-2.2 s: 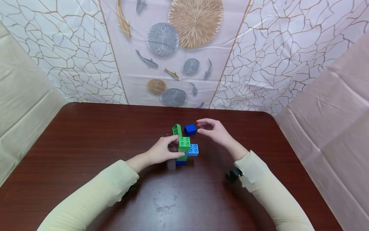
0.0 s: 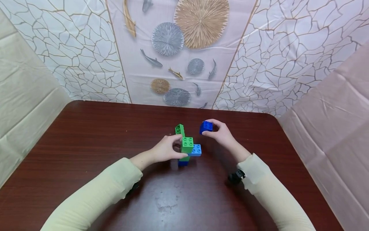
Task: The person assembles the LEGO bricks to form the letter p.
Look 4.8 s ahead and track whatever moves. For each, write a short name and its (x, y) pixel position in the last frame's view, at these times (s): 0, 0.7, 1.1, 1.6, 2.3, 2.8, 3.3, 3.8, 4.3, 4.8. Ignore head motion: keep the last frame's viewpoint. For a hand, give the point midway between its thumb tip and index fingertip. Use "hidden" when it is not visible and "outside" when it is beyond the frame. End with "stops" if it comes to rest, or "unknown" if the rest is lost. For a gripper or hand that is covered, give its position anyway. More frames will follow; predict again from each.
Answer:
dark blue square LEGO brick: (206, 128) (207, 136) (204, 140) (203, 142) (202, 143) stops
right hand: (207, 127) (206, 134) (204, 139) (202, 142) stops

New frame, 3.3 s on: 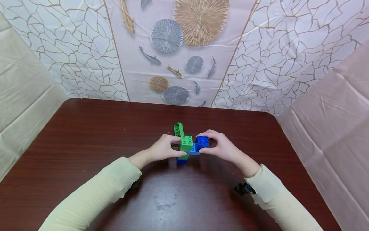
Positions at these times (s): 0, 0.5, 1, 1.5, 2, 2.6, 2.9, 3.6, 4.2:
long green LEGO brick: (179, 129) (179, 129) (179, 129) (179, 129) (179, 129) (179, 129) (179, 129) (185, 127) (197, 118)
right hand: (201, 144) (201, 144) (201, 143) (202, 143) (204, 138) (192, 130) (186, 133) (189, 130) (200, 121)

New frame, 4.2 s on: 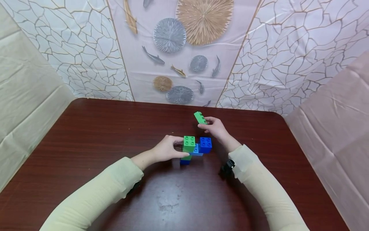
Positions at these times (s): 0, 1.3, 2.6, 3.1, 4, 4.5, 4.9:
long green LEGO brick: (201, 119) (207, 122) (196, 138) stops
right hand: (204, 121) (211, 123) (200, 139) (196, 136) (194, 138) (201, 138) (203, 139)

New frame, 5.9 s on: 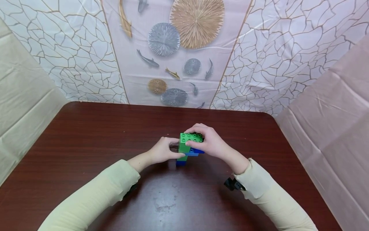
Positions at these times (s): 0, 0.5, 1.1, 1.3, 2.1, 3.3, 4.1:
green and blue LEGO stack: (184, 153) (184, 153) (184, 153) (184, 153) (184, 141) (183, 137) (181, 142)
dark blue square LEGO brick: (199, 150) (199, 150) (200, 148) (201, 148) (200, 133) (197, 128) (193, 133)
long green LEGO brick: (191, 139) (191, 139) (191, 140) (191, 139) (192, 121) (188, 119) (185, 126)
right hand: (188, 139) (195, 139) (199, 140) (199, 140) (201, 120) (200, 120) (196, 127)

